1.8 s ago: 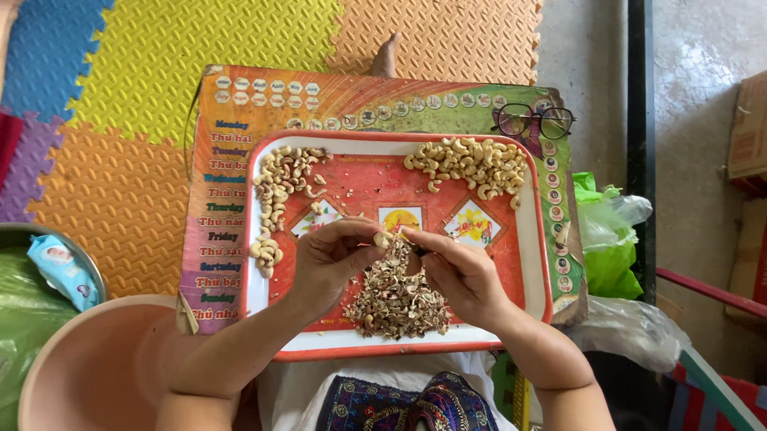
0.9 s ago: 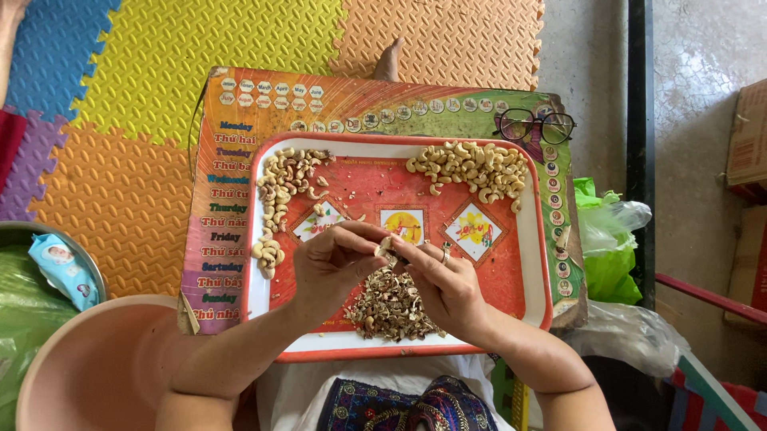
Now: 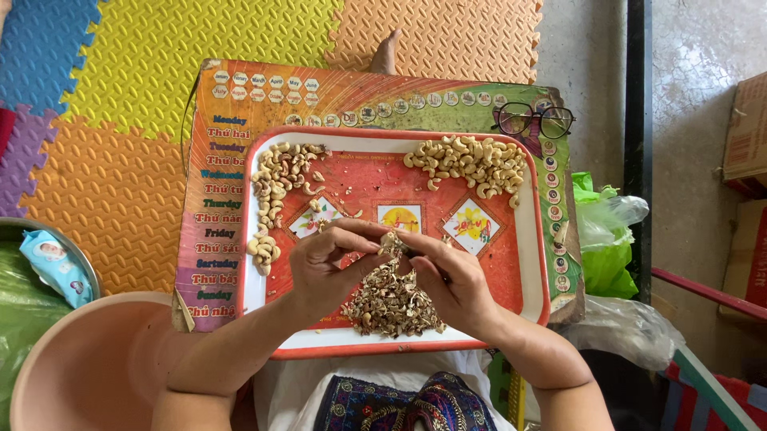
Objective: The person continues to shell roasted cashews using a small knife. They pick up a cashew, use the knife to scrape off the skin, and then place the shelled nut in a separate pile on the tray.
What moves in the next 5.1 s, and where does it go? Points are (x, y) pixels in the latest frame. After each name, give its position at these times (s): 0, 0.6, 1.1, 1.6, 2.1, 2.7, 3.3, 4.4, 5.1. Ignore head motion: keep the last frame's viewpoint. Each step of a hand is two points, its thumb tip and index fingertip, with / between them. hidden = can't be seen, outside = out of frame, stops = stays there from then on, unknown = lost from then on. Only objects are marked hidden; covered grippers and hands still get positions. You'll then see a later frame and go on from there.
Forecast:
small dark-handled knife: (409, 251) (393, 256) (396, 251) (399, 246) hidden hidden hidden hidden (418, 253)
cashew nut: (388, 241) (382, 240) (382, 237) (384, 228) (384, 219) (387, 218) (388, 224) (384, 226) (379, 248)
left hand: (388, 258)/(378, 248) (382, 255)/(373, 255) (379, 250)/(371, 249) (373, 232)/(366, 230) (373, 223)/(372, 216) (379, 226)/(379, 219) (389, 237)/(385, 225) (376, 239)/(382, 238) (366, 248)/(369, 233)
right hand: (418, 258)/(401, 232) (410, 261)/(388, 236) (416, 253)/(391, 232) (407, 253)/(390, 226) (414, 242)/(390, 219) (413, 239)/(384, 216) (414, 240)/(388, 219) (406, 240)/(379, 215) (424, 261)/(400, 239)

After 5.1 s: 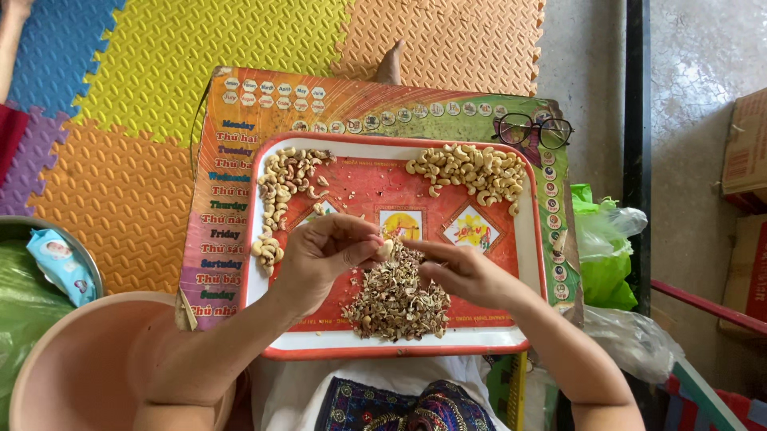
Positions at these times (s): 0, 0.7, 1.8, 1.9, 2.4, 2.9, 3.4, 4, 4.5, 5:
small dark-handled knife: (422, 256) hidden (435, 248) (436, 243) (429, 275) (434, 252) (430, 261) (422, 279) hidden hidden
cashew nut: (385, 249) (519, 184) hidden hidden hidden hidden hidden hidden hidden hidden
left hand: (372, 249)/(375, 235) (372, 299)/(385, 293) (375, 262)/(382, 255) (372, 269)/(379, 268) (378, 291)/(394, 280) (369, 292)/(370, 291) (378, 293)/(383, 291) (382, 291)/(387, 283) (378, 283)/(382, 284) (376, 284)/(380, 286)
right hand: (427, 264)/(405, 243) (513, 174)/(511, 167) (406, 246)/(398, 230) (408, 245)/(404, 234) (396, 283)/(394, 277) (405, 253)/(401, 249) (401, 260)/(393, 258) (386, 283)/(385, 276) (402, 290)/(381, 272) (406, 292)/(383, 276)

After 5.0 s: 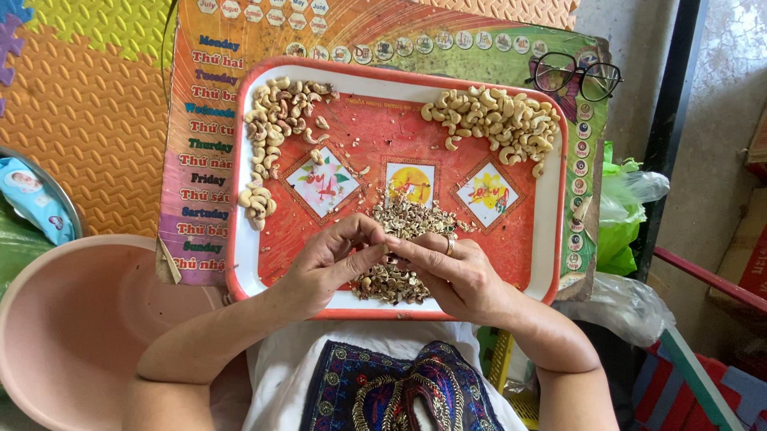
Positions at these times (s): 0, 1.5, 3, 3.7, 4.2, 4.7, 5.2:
small dark-handled knife: hidden (461, 242) (430, 192) (441, 235) (412, 251) stops
cashew nut: (316, 156) (316, 156) hidden (387, 223) (391, 231) stops
left hand: (381, 250)/(385, 252) (395, 260)/(395, 259) (309, 150)/(324, 146) (380, 237)/(390, 194) (381, 238)/(391, 222) (382, 244)/(386, 223) (380, 235)/(386, 217)
right hand: (415, 262)/(390, 243) (417, 238)/(416, 237) (385, 211)/(345, 207) (449, 245)/(431, 197) (433, 260)/(412, 240) (434, 256)/(403, 245) (437, 256)/(414, 236)

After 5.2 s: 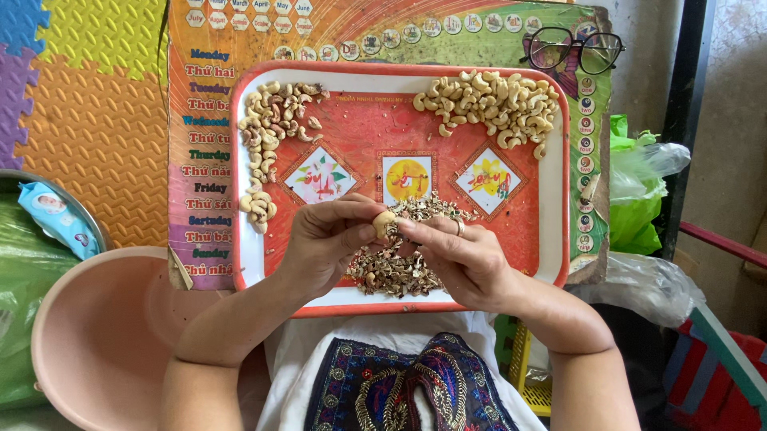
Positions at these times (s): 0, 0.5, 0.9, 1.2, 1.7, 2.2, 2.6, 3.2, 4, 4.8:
small dark-handled knife: (401, 236) (403, 235) (404, 233) (403, 239) (404, 238) (405, 236) (406, 234) (408, 231) (427, 219) (405, 232)
cashew nut: (383, 223) (386, 223) (384, 219) (385, 224) (388, 221) (385, 219) (383, 218) (385, 213) (383, 204) (386, 220)
right hand: (426, 245)/(400, 226) (424, 243)/(392, 229) (420, 240)/(394, 211) (423, 246)/(399, 220) (423, 237)/(388, 223) (418, 240)/(390, 215) (421, 234)/(388, 215) (415, 236)/(391, 203) (434, 224)/(410, 197) (428, 238)/(402, 217)

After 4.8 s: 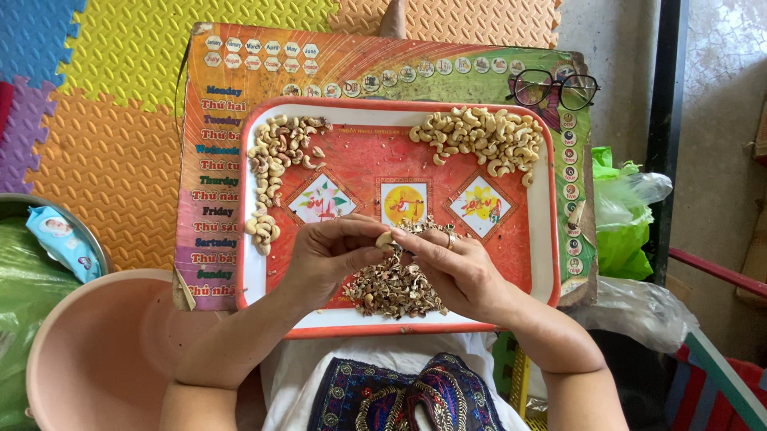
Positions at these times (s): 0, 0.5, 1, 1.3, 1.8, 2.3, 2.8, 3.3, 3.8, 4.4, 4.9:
left hand: (383, 253)/(384, 230) (381, 258)/(381, 230) (386, 260)/(385, 235) (383, 260)/(381, 234) (380, 259)/(380, 236) (383, 256)/(384, 234) (372, 241)/(375, 219) (375, 241)/(379, 224) (377, 243)/(382, 230) (384, 244)/(389, 231) (376, 244)/(375, 216)
right hand: (424, 255)/(399, 235) (414, 256)/(388, 230) (416, 257)/(389, 230) (416, 253)/(388, 231) (422, 252)/(385, 235) (427, 242)/(405, 218) (413, 251)/(389, 227) (419, 249)/(387, 234) (421, 248)/(383, 232) (411, 241)/(384, 229) (407, 252)/(385, 223)

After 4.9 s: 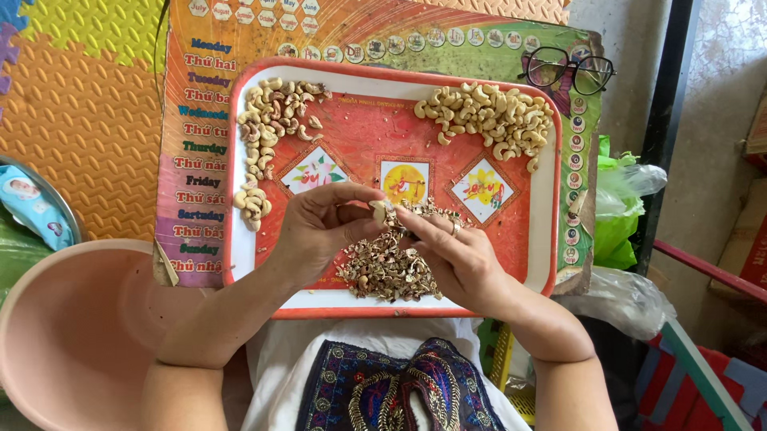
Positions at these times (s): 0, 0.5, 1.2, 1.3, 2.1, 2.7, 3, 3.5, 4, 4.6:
cashew nut: (380, 211) (382, 218) (389, 223) (390, 224) (383, 225) (380, 223) (380, 219) (383, 219) (387, 226) (389, 229)
left hand: (377, 227)/(379, 197) (384, 237)/(384, 208) (388, 240)/(390, 209) (389, 240)/(391, 208) (379, 236)/(382, 212) (375, 231)/(373, 217) (376, 227)/(374, 216) (385, 239)/(383, 205) (383, 248)/(383, 215) (386, 252)/(387, 216)
right hand: (413, 239)/(394, 207) (418, 240)/(393, 219) (415, 237)/(393, 216) (420, 236)/(400, 218) (423, 248)/(406, 216) (417, 250)/(397, 227) (417, 242)/(392, 221) (415, 247)/(398, 221) (426, 250)/(395, 231) (420, 247)/(398, 226)

